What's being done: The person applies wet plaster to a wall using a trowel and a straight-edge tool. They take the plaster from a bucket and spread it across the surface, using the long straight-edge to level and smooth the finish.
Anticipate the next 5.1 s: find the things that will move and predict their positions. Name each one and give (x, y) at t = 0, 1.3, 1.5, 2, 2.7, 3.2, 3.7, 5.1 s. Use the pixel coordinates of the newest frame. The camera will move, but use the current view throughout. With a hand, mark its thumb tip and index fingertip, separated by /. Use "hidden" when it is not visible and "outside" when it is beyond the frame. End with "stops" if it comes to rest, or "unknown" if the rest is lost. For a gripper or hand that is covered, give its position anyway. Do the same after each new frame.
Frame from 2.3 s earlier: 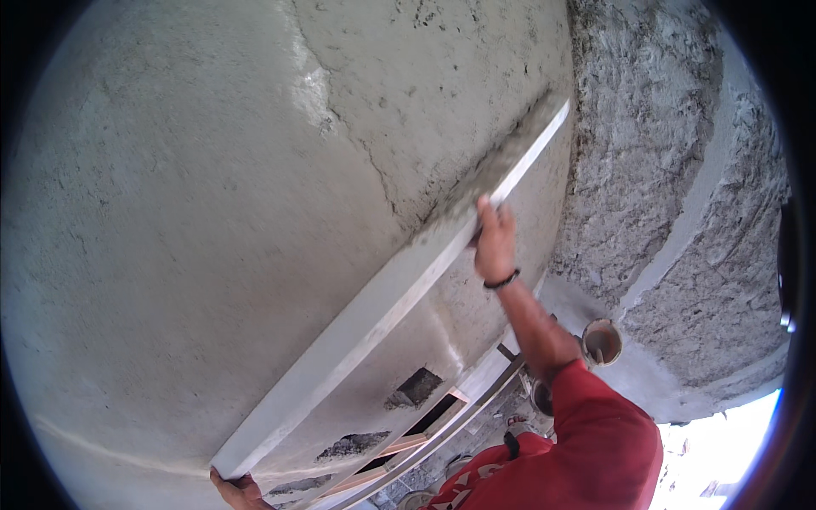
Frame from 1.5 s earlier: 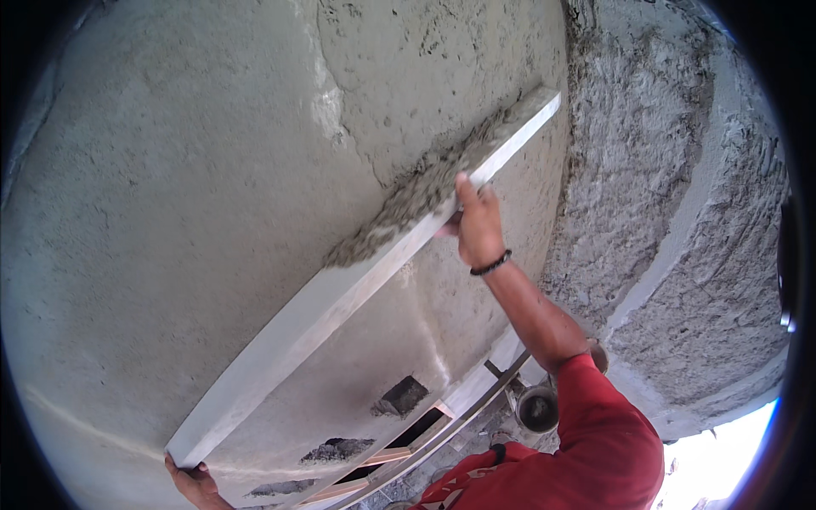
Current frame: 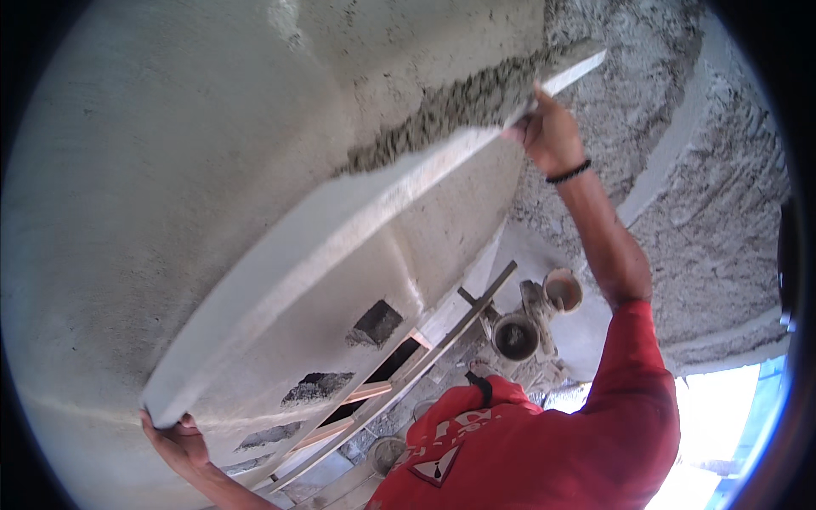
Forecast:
long aluminium straight-edge: (338, 223) (457, 329) (549, 306) (562, 289) (381, 306) (369, 204) (303, 25) (209, 8)
left hand: (142, 412)/(149, 399) (491, 305)/(466, 275) (531, 306)/(509, 285) (538, 301)/(496, 250) (211, 431)/(209, 418) (189, 403)/(191, 389) (127, 368)/(146, 346) (39, 395)/(48, 382)
right hand: (534, 86)/(513, 90) (518, 343)/(505, 349) (541, 359)/(528, 367) (531, 361)/(519, 373) (469, 240)/(461, 240) (472, 115)/(464, 120) outside outside

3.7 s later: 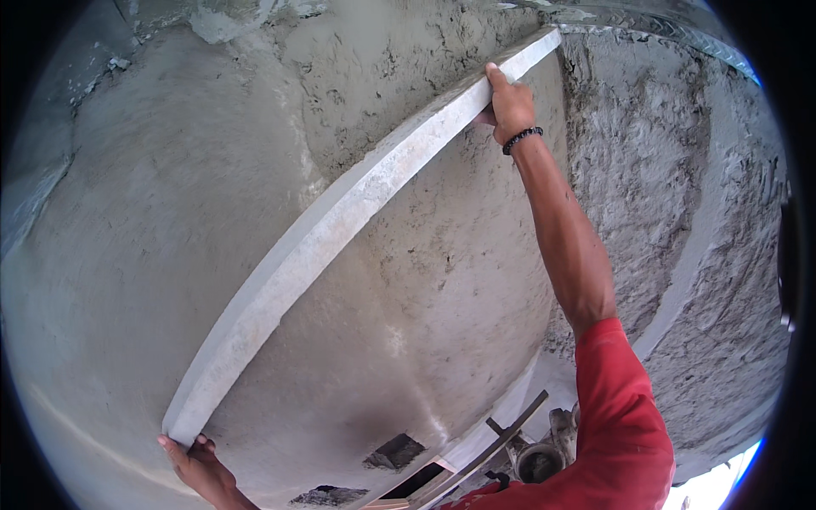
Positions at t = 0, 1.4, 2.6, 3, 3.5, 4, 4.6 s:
long aluminium straight-edge: (334, 214) (251, 189) (188, 91) (271, 106) (272, 56) (262, 132) (370, 342)
left hand: (156, 437)/(176, 426) (62, 409)/(72, 404) unknown
right hand: (490, 65)/(483, 83) (452, 67)/(444, 85) (466, 2)/(455, 10) (476, 53)/(454, 66) (495, 11)/(473, 21) (499, 56)/(479, 68) (501, 237)/(487, 244)

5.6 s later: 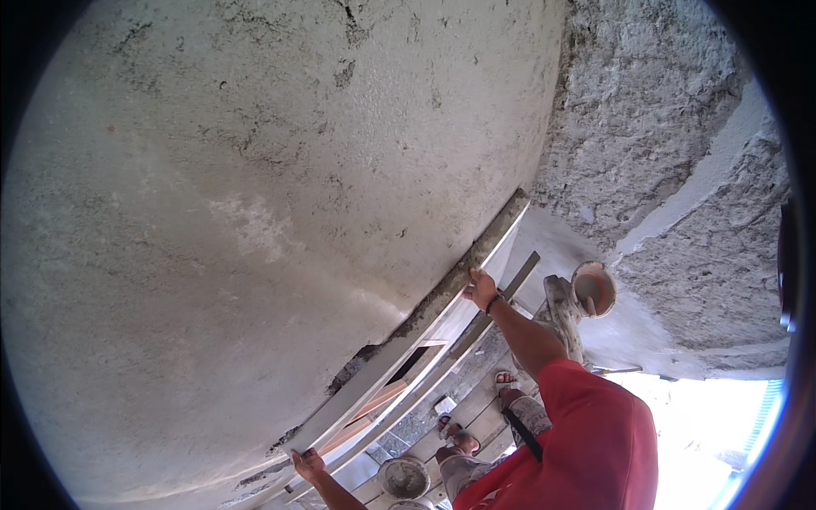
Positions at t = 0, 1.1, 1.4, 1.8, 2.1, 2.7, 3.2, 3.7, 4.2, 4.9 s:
long aluminium straight-edge: (411, 337) (345, 210) (219, 118) (102, 83) (221, 211) (358, 275) (321, 130) (232, 24) hidden hidden
left hand: (288, 452)/(292, 446) (214, 469)/(220, 456) (160, 480)/(166, 459) (145, 477)/(153, 452) (154, 482)/(162, 464) (198, 480)/(201, 464) (193, 475)/(194, 457) (135, 468)/(140, 466) unknown
right hand: (472, 267)/(466, 268) (491, 11)/(481, 15) outside unknown

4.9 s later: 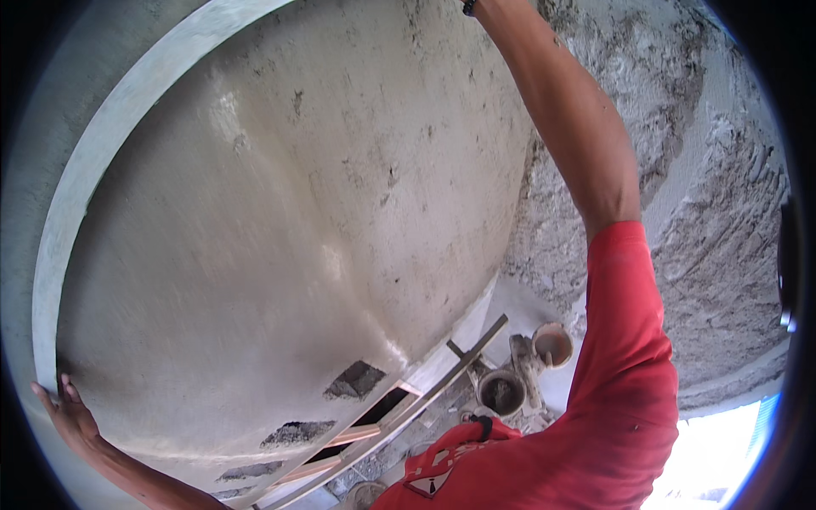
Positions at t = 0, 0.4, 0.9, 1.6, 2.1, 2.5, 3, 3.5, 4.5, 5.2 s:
long aluminium straight-edge: (159, 70) (261, 269) (356, 429) (429, 408) (526, 355) (500, 367) (464, 388) (487, 365) (527, 368) (517, 347)
wooden-handled trowel: (548, 357) (548, 357) (548, 357) (548, 357) (548, 357) (548, 357) (542, 357) (551, 369) (497, 408) (524, 420)
left hand: (37, 385)/(48, 375) (104, 463)/(109, 450) (164, 477)/(165, 465) (296, 417)/(270, 384) (499, 366)/(477, 335) (468, 367)/(464, 329) (442, 353)/(427, 325) (464, 364)/(449, 331) (518, 400)/(512, 361) (494, 369)/(488, 323)
right hand: outside (467, 103)/(454, 105) (479, 369)/(463, 368) (487, 399)/(478, 395) (513, 441)/(516, 440) (520, 410)/(523, 409) (541, 356)/(544, 361) (555, 380)/(549, 380) (488, 434)/(495, 422) (513, 440)/(516, 441)

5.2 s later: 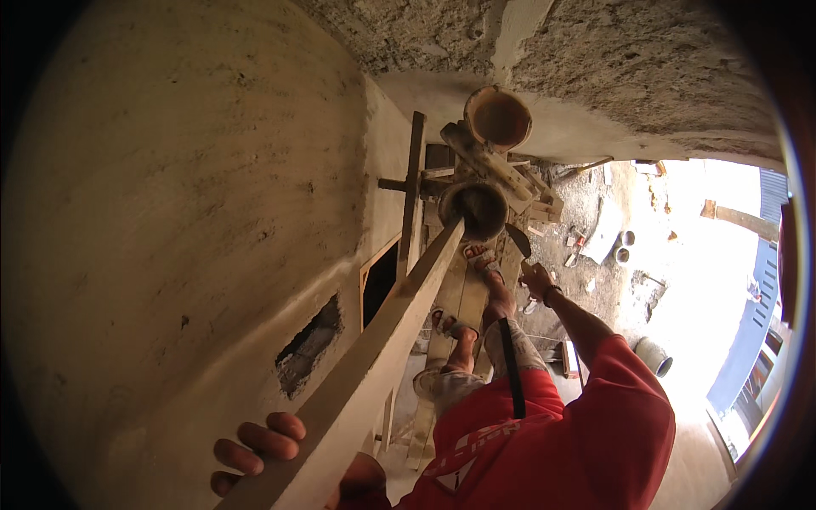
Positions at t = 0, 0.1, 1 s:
long aluminium straight-edge: (385, 342) (375, 379) (370, 459)
wooden-handled trowel: (522, 246) (528, 247) (499, 217)
left hand: outside/(231, 485) outside unknown
right hand: (523, 277)/(527, 273) (532, 285)/(536, 279) (504, 218)/(508, 212)

